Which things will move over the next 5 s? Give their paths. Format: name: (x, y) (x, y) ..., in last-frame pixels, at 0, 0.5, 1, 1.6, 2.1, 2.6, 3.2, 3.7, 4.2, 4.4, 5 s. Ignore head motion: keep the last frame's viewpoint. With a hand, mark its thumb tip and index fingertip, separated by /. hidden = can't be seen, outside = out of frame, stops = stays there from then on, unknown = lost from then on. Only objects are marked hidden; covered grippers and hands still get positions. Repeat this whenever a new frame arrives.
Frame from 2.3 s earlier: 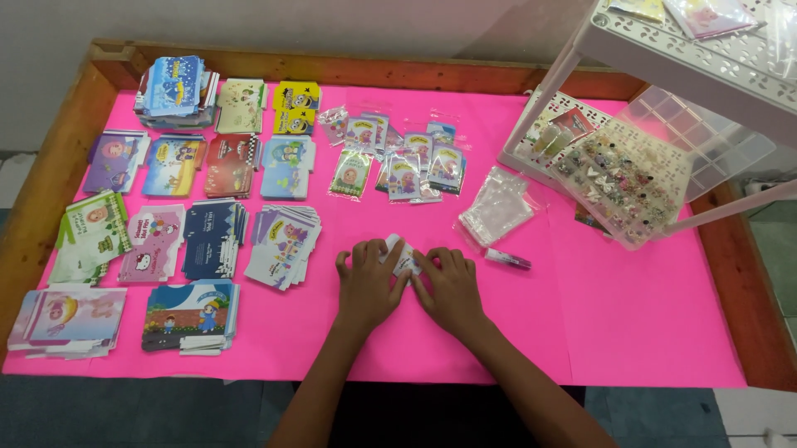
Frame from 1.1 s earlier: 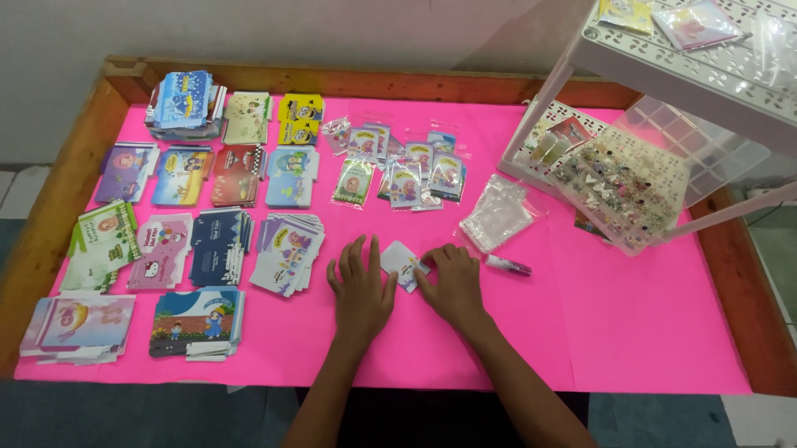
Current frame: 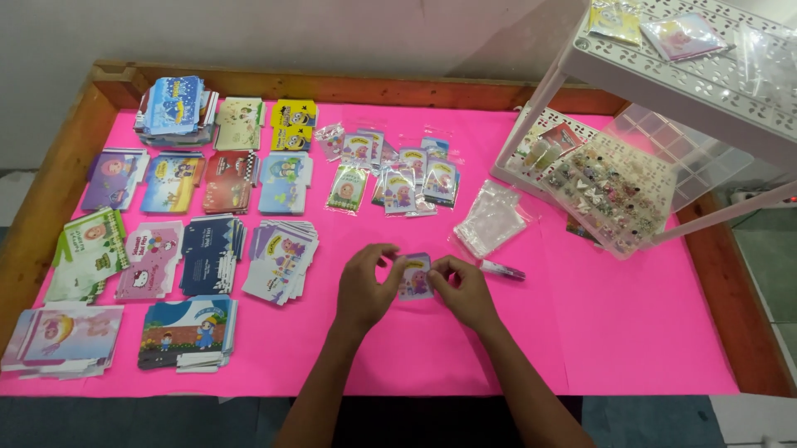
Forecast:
purple cartoon paper envelope: (413, 276) (410, 306) (415, 294) (432, 306) (418, 306) (428, 291) (409, 252) (416, 251) (415, 255) (412, 261) (401, 282)
clear plastic sleeve: hidden (491, 223) (486, 225) (418, 251) (414, 274) (397, 276) (403, 304) stops
left hand: (403, 259)/(398, 253) (451, 249)/(457, 245) (455, 238)/(459, 235) (404, 236)/(409, 227) (389, 265)/(400, 261) (389, 269)/(395, 265) (404, 282)/(409, 277) (400, 280)/(407, 275) (404, 280)/(406, 278) (403, 280)/(405, 277) (400, 275)/(405, 275)
right hand: (428, 276)/(427, 277) (412, 291)/(418, 290) (424, 280)/(428, 280) (442, 297)/(444, 295) (430, 303)/(431, 300) (441, 286)/(441, 286) (423, 251)/(423, 250) (432, 256)/(432, 256) (431, 260)/(432, 256) (428, 265)/(429, 261) (412, 270)/(408, 257)

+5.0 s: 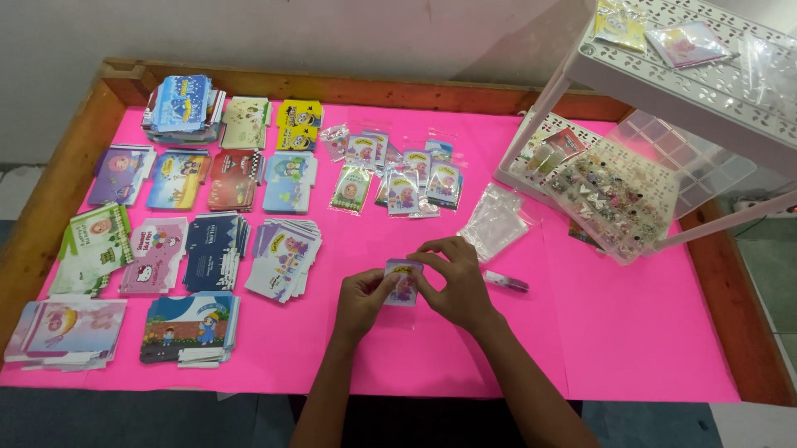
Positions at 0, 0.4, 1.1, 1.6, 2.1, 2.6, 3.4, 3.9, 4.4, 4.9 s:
purple cartoon paper envelope: (401, 283) (395, 288) (393, 302) (396, 301) (400, 269) (431, 199) stops
clear plastic sleeve: (397, 304) (394, 303) (393, 301) (396, 298) (401, 266) (431, 197) stops
purple cartoon paper envelope: (279, 263) (279, 263) (279, 263) (279, 263) (279, 263) (279, 263) (276, 254) (278, 253) (361, 276) (399, 261)
left hand: (400, 276)/(406, 276) (396, 272)/(403, 273) (394, 274)/(402, 273) (395, 275)/(398, 272) (369, 265)/(375, 254) (372, 264)/(380, 259) (311, 257)/(298, 252) (299, 255)/(299, 254) (362, 286)/(362, 283) (373, 275)/(370, 276)
right hand: (412, 271)/(409, 258) (402, 282)/(398, 263) (396, 283)/(400, 280) (407, 274)/(411, 250) (424, 264)/(424, 257) (443, 190)/(449, 183) (404, 284)/(401, 276) (406, 285)/(402, 278) (411, 282)/(411, 251) (425, 286)/(422, 271)

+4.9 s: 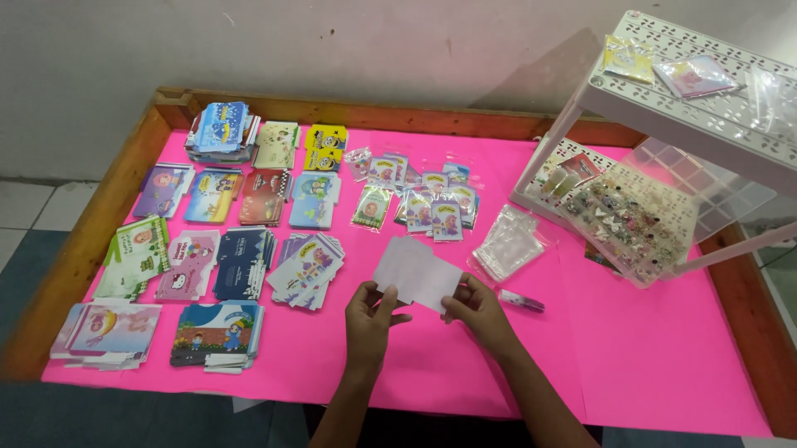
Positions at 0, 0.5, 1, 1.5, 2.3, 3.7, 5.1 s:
left hand: (393, 289)/(391, 290) (389, 297)/(385, 295) (399, 299)/(395, 302) (407, 301)/(405, 300) (405, 303)/(404, 295) (405, 301)/(404, 296) (416, 326)/(410, 306)
right hand: (443, 301)/(441, 286) (453, 280)/(441, 275) (416, 310)/(414, 305) (426, 309)/(423, 303) (429, 305)/(427, 297) (419, 303)/(425, 295) (431, 301)/(428, 294)

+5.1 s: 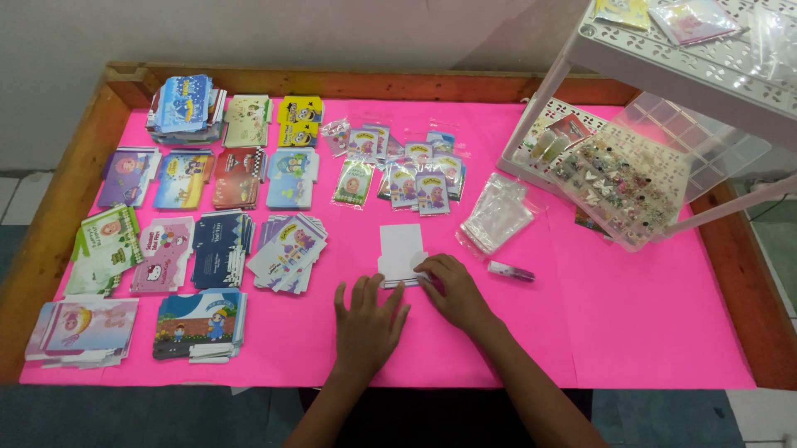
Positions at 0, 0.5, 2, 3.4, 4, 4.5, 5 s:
left hand: (405, 306)/(398, 286) (419, 292)/(413, 276) (398, 301)/(393, 294) (393, 292)/(385, 294) (392, 294)/(375, 259) (401, 305)/(394, 279) (424, 315)/(406, 289)
right hand: (420, 279)/(416, 273) (431, 277)/(422, 269) (409, 295)/(411, 287) (413, 284)/(414, 278) stops

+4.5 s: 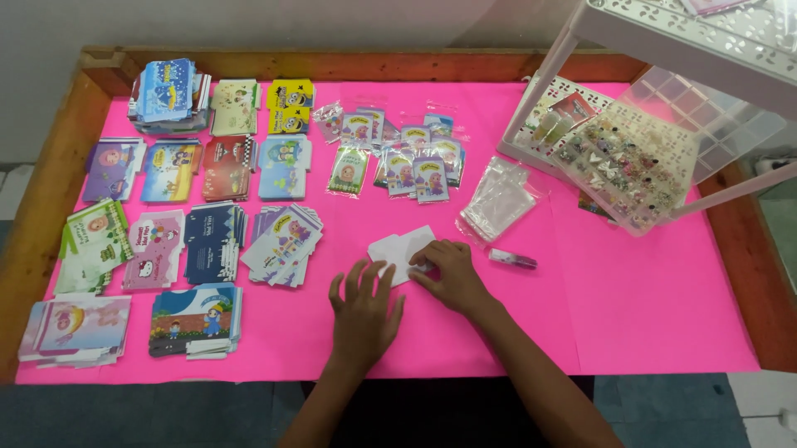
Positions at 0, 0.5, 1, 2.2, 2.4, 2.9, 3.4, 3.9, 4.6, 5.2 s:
left hand: (400, 298)/(392, 271) (423, 307)/(405, 281) (418, 306)/(403, 284) (411, 315)/(394, 288) (408, 316)/(385, 291) (382, 306)/(378, 282) (394, 278)/(393, 266) stops
right hand: (409, 275)/(412, 265) (411, 274)/(414, 269) (413, 274)/(416, 269) (413, 271)/(416, 269) (408, 277)/(416, 268) (412, 275)/(413, 269) (432, 255)/(432, 243) (418, 248)/(425, 233) (408, 267)/(409, 242) (411, 271)/(402, 267)

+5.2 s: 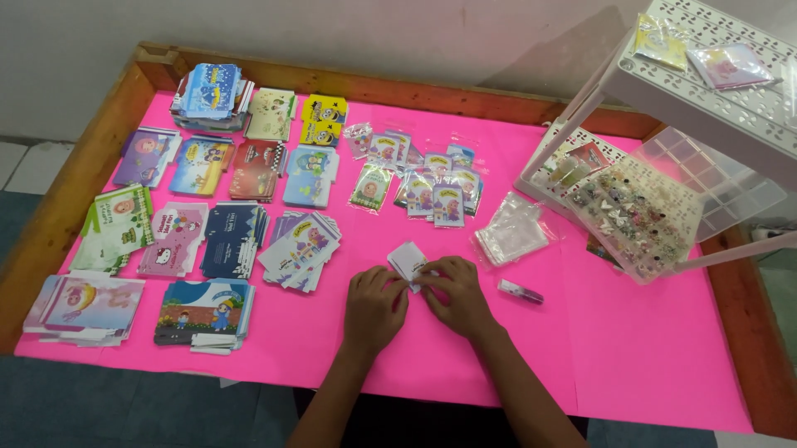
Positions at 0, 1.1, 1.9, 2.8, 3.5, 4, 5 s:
left hand: (403, 291)/(405, 286) (401, 291)/(405, 286) (402, 289)/(407, 281) (404, 291)/(409, 285) (405, 292)/(409, 284) (413, 268)/(419, 248) (419, 275)/(418, 248)
right hand: (422, 288)/(415, 283) (417, 288)/(412, 282) (422, 282)/(418, 265) (418, 283)/(416, 269) (417, 281)/(418, 254) (418, 281)/(418, 255) (428, 295)/(434, 263)

